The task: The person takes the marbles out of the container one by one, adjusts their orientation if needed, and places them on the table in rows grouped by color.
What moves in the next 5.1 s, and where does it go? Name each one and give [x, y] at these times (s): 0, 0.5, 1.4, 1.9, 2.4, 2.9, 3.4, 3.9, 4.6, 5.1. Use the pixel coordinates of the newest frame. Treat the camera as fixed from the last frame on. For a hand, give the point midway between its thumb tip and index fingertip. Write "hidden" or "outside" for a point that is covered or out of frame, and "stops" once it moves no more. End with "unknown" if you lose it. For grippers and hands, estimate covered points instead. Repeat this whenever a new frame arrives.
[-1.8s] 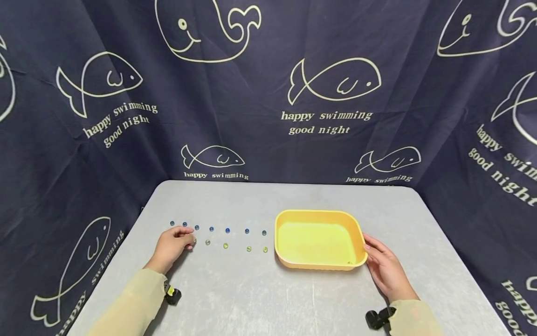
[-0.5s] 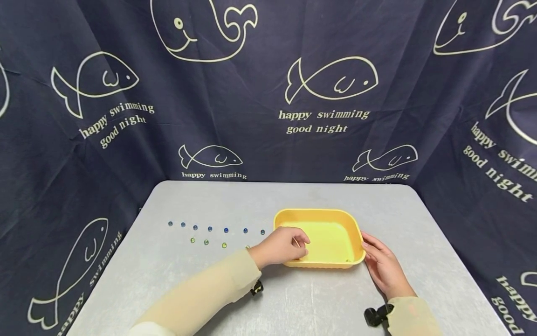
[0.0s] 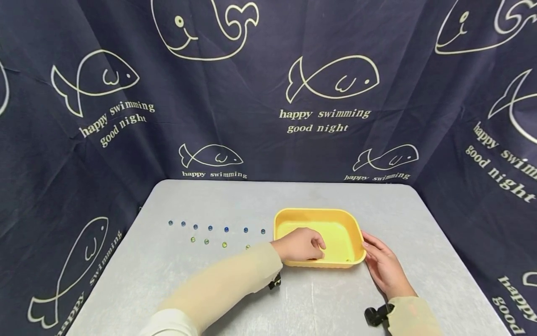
yellow-green glass marble: [347, 259] [347, 259] hidden hidden hidden [349, 250] [336, 242] [301, 236] [220, 233] [183, 230]
left hand: [329, 256] [342, 258] [356, 260] [355, 258] [357, 258] [356, 253] [343, 245] [308, 239] [225, 234] [187, 230]

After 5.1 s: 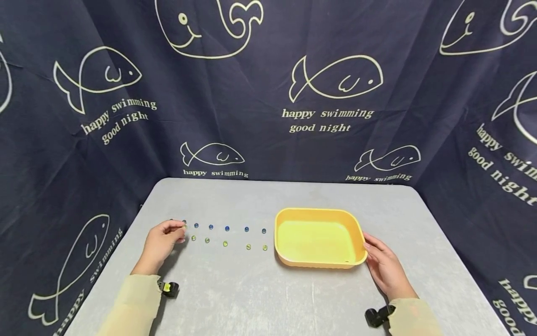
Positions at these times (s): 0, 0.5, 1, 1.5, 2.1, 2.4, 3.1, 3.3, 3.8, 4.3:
left hand: [188, 228] [186, 234] [187, 236] [187, 236] [194, 229] [222, 227] [295, 241] [308, 247] [328, 249] [345, 252]

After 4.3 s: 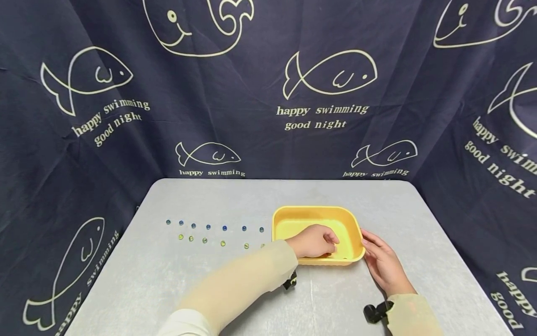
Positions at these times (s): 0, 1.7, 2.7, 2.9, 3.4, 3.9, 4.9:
yellow-green glass marble: [344, 258] hidden [342, 243] [331, 237] [294, 233] [247, 230] [168, 222]

